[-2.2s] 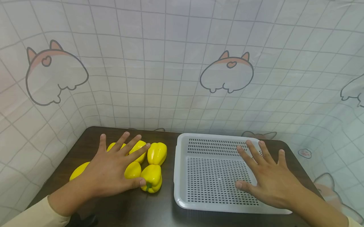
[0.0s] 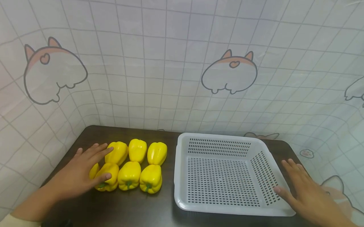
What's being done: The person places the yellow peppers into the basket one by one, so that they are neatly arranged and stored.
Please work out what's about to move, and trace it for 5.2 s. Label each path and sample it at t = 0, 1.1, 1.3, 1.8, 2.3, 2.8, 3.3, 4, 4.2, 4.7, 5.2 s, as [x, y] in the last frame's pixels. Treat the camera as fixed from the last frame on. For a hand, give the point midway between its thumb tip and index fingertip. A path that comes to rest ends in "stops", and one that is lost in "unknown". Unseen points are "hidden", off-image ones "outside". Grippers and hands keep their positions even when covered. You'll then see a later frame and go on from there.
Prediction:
yellow bell pepper: [117, 153] [117, 153] [117, 153] [117, 153] [117, 153] [117, 152] [117, 152] [117, 152] [116, 150] [116, 145] [120, 141]
left hand: [115, 159] [118, 150] [118, 150] [118, 150] [117, 150] [119, 149] [119, 149] [118, 150] [117, 148] [117, 143] [121, 140]
right hand: [275, 171] [278, 182] [278, 184] [279, 185] [278, 185] [278, 185] [279, 185] [275, 176] stops

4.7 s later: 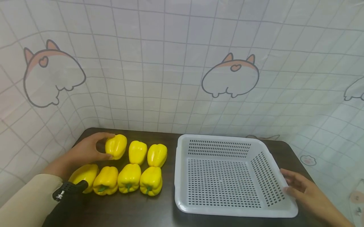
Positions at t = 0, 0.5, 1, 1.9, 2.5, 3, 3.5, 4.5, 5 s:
yellow bell pepper: [116, 147] [120, 143] [124, 140] [143, 143] [152, 145] [161, 148] [171, 150] [186, 153] [192, 154]
left hand: [117, 145] [121, 142] [124, 139] [141, 142] [149, 145] [158, 147] [169, 149] [182, 152] [188, 152]

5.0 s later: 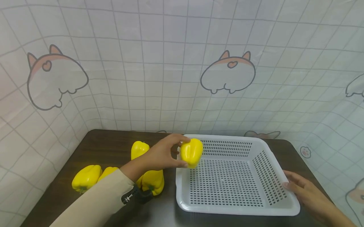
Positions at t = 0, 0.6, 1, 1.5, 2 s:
yellow bell pepper: [192, 153] [198, 151] [204, 150] [212, 149] [216, 150]
left hand: [188, 151] [195, 149] [201, 149] [208, 148] [212, 149]

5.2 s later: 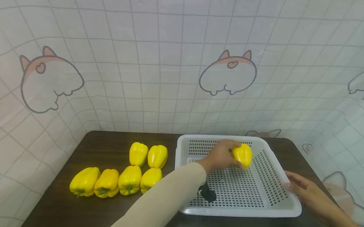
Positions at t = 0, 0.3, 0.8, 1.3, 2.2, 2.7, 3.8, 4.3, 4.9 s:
yellow bell pepper: [242, 156] [245, 157] [246, 159] [249, 159] [249, 161] [248, 167] stops
left hand: [239, 155] [241, 156] [243, 158] [245, 158] [245, 160] [244, 163] [247, 154] [239, 149] [220, 146]

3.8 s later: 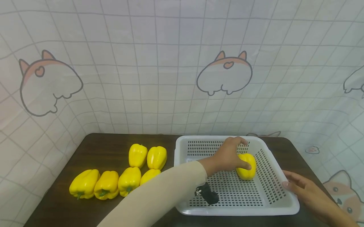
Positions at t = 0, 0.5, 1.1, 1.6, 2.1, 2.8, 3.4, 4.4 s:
left hand: [245, 154] [237, 149] [218, 146] [199, 142] [178, 141] [152, 144] [137, 147] [137, 153]

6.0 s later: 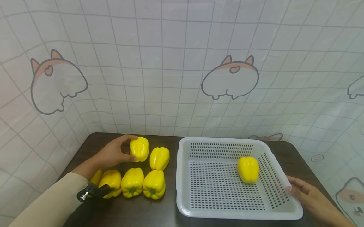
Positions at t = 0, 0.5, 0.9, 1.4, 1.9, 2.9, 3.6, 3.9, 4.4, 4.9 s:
yellow bell pepper: [139, 149] [146, 147] [153, 144] [162, 142] [171, 142] [189, 146] [202, 149] [205, 150] [211, 151] [217, 153]
left hand: [139, 147] [144, 145] [150, 142] [159, 139] [167, 139] [185, 143] [197, 147] [201, 147] [207, 148] [212, 150]

